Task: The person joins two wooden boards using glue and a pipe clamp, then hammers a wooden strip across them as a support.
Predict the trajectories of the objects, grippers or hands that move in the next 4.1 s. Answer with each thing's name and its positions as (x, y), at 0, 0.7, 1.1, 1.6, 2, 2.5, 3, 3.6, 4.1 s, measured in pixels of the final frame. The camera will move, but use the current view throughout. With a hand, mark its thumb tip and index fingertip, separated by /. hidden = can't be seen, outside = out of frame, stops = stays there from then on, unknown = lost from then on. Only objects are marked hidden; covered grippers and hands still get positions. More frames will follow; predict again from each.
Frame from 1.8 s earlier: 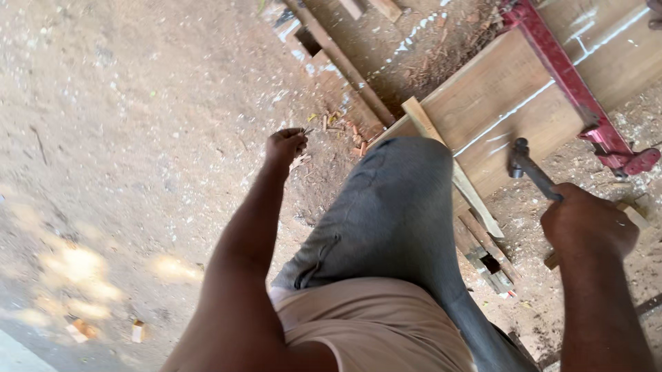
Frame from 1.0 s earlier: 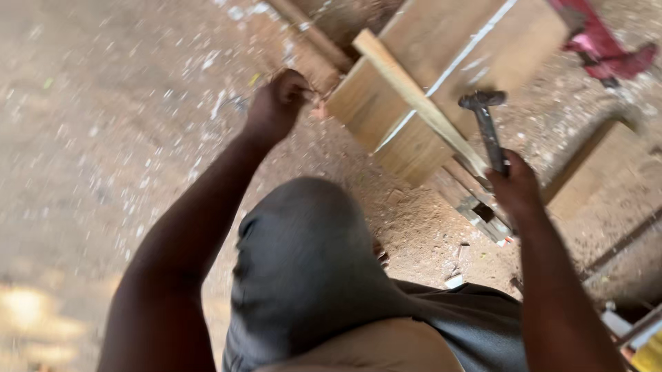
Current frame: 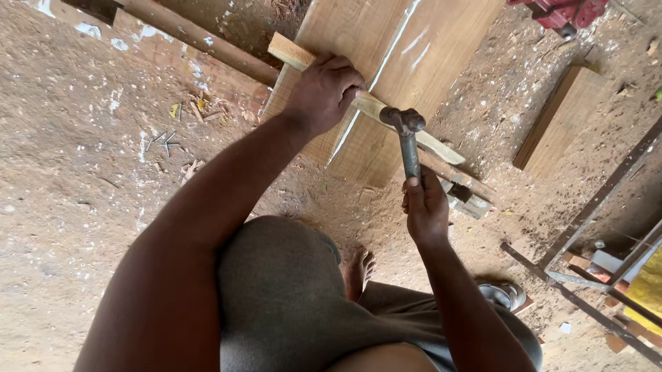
metal hammer: (410, 150) (382, 125) (389, 125) (415, 116) (381, 121) (406, 105) (411, 129) (406, 102) (390, 111)
left hand: (355, 89)/(355, 88) (353, 94)/(349, 92) (349, 99)/(346, 91) (327, 98)/(332, 70) (327, 102)/(331, 74) (325, 105)/(330, 77) (320, 102)/(324, 76) (319, 101)/(323, 77) (316, 95)/(322, 68)
right hand: (412, 179)/(407, 170) (396, 159)/(398, 134) (399, 154)/(399, 125) (427, 161)/(416, 139) (403, 152)/(401, 130) (420, 154)/(418, 121) (383, 139)/(386, 123) (410, 148)/(410, 125) (394, 145)/(399, 124)

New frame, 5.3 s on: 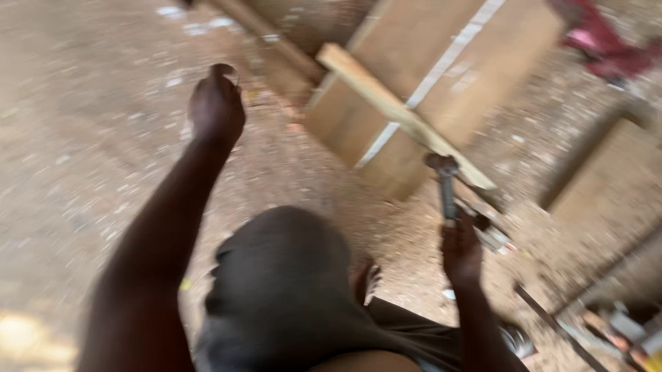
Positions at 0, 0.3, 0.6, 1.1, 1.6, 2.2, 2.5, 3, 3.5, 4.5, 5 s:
metal hammer: (447, 191) (463, 192) (478, 204) (477, 198) (474, 174) (455, 190) (519, 253) (446, 176) (434, 178) (459, 172) (406, 128)
small nail: hidden (423, 142) (441, 142) (440, 143) (438, 140) hidden hidden hidden hidden hidden hidden
small nail: hidden hidden hidden hidden hidden hidden hidden hidden hidden (219, 126) (367, 98)
left hand: (235, 83)/(235, 77) (417, 139)/(421, 133) (439, 141)/(438, 139) (437, 146)/(436, 141) (436, 139)/(437, 134) (385, 168)/(419, 93) (384, 168)/(418, 94) (381, 164)/(418, 87) (379, 159)/(414, 83) (205, 131)/(208, 125) (354, 101)/(362, 93)
right hand: (455, 221)/(452, 206) (460, 220)/(463, 205) (472, 235)/(472, 216) (470, 225)/(468, 207) (469, 214)/(459, 206) (456, 216)/(455, 204) (476, 237)/(469, 225) (469, 209)/(462, 199) (436, 208)/(445, 195) (454, 193)/(455, 200) (416, 159)/(424, 153)

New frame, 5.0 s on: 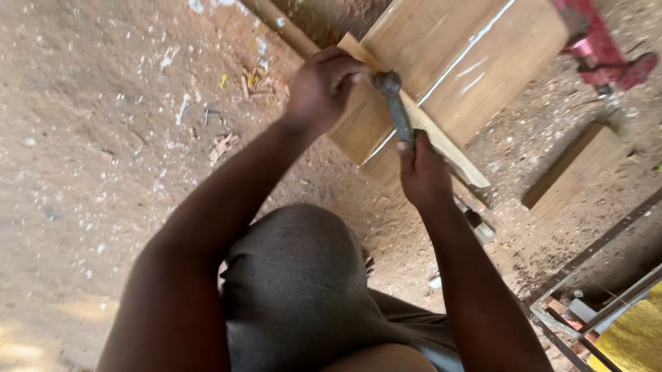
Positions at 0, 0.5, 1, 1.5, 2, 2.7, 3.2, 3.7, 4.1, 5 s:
metal hammer: (398, 112) (418, 113) (409, 102) (471, 69) (501, 156) (422, 101) (434, 162) (436, 210) (430, 211) (420, 212)
small nail: (362, 75) (378, 68) hidden hidden hidden hidden hidden hidden hidden hidden
small nail: hidden hidden hidden hidden hidden hidden (187, 100) (219, 77) (461, 182) (449, 174)
left hand: (349, 78)/(357, 70) (371, 67)/(373, 64) (362, 74)/(365, 61) (344, 49)/(332, 44) (338, 50)/(326, 35) (333, 42)/(326, 26) (189, 96)/(188, 93) (224, 80)/(219, 73) (452, 178)/(455, 178) (445, 176)/(445, 169)
right hand: (406, 145)/(413, 138) (417, 139)/(416, 133) (409, 125)/(416, 120) (450, 118)/(444, 112) (406, 120)/(413, 119) (408, 132)/(413, 131) (422, 188)/(414, 192) (438, 243)/(433, 234) (446, 241)/(436, 232) (446, 247)/(437, 244)

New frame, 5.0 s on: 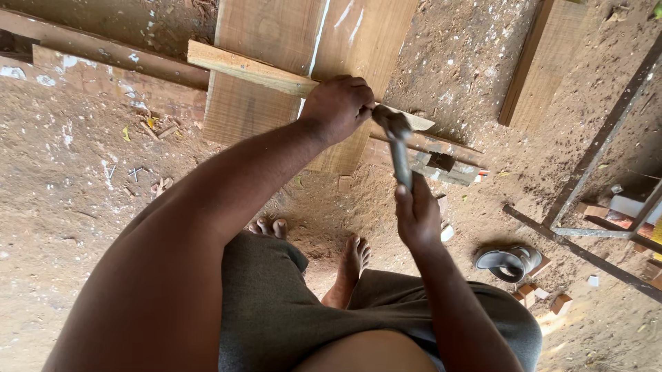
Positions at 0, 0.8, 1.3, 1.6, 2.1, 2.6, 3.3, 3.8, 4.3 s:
metal hammer: (400, 157) (441, 164) (415, 170) (459, 213) (380, 120) (435, 124) (462, 158) stops
left hand: (368, 112)/(363, 106) (356, 126)/(360, 78) (323, 152)/(343, 59) (322, 154)/(343, 65) (323, 142)/(344, 46) (325, 132)/(362, 65) (355, 150)/(362, 73) (355, 113)/(358, 64) (367, 110)/(361, 51)
right hand: (403, 185)/(399, 185) (425, 195)/(419, 183) (399, 179)/(389, 181) (414, 185)/(407, 181) (389, 166)/(398, 157) (455, 169)/(455, 165) (579, 31)/(579, 32) outside (517, 37)/(507, 45)

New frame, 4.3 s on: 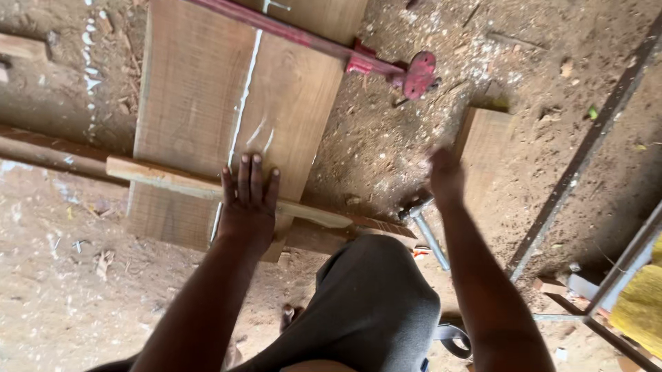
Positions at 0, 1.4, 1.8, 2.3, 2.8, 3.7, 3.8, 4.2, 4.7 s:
glued wooden board panel: (245, 103) (245, 103) (245, 103) (232, 20) (236, 8) (84, 40) (38, 76) (122, 71) (229, 45)
pale tapered wooden strip: (230, 192) (230, 192) (230, 192) (206, 153) (232, 154) (19, 134) outside outside (107, 122)
left hand: (280, 218)/(275, 170) (138, 203)/(76, 179) (190, 226)/(137, 189) (184, 239)/(125, 188) (158, 214)/(149, 171) (42, 256)/(0, 214) (21, 260)/outside (7, 290)/(2, 245) (130, 208)/(136, 196)
right hand: (435, 146)/(430, 151) (259, 211)/(242, 192) (286, 169)/(285, 168) (276, 104)/(290, 110) (270, 110)/(277, 115) (114, 110)/(138, 96) (178, 102)/(192, 93) (207, 68)/(196, 69) (283, 94)/(291, 97)

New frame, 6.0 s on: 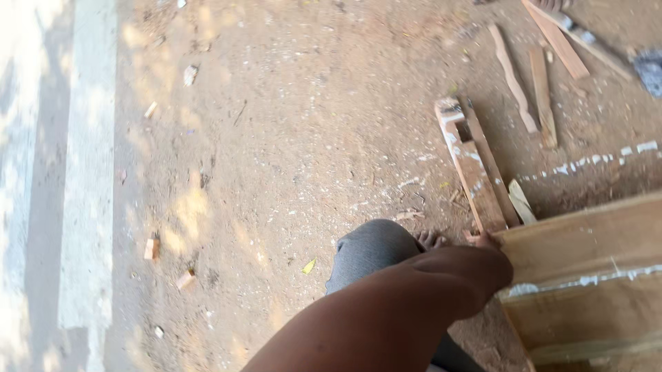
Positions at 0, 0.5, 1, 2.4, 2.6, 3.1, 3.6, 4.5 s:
left hand: (382, 231)/(399, 195) (408, 254)/(428, 214) (424, 267)/(449, 225) (475, 281)/(458, 212) (474, 282)/(458, 212) (476, 282)/(459, 212) (485, 273)/(459, 208) (482, 264)/(458, 201)
right hand: (520, 268)/(557, 262) outside outside outside outside (589, 333)/(576, 322) (596, 333)/(592, 315) outside

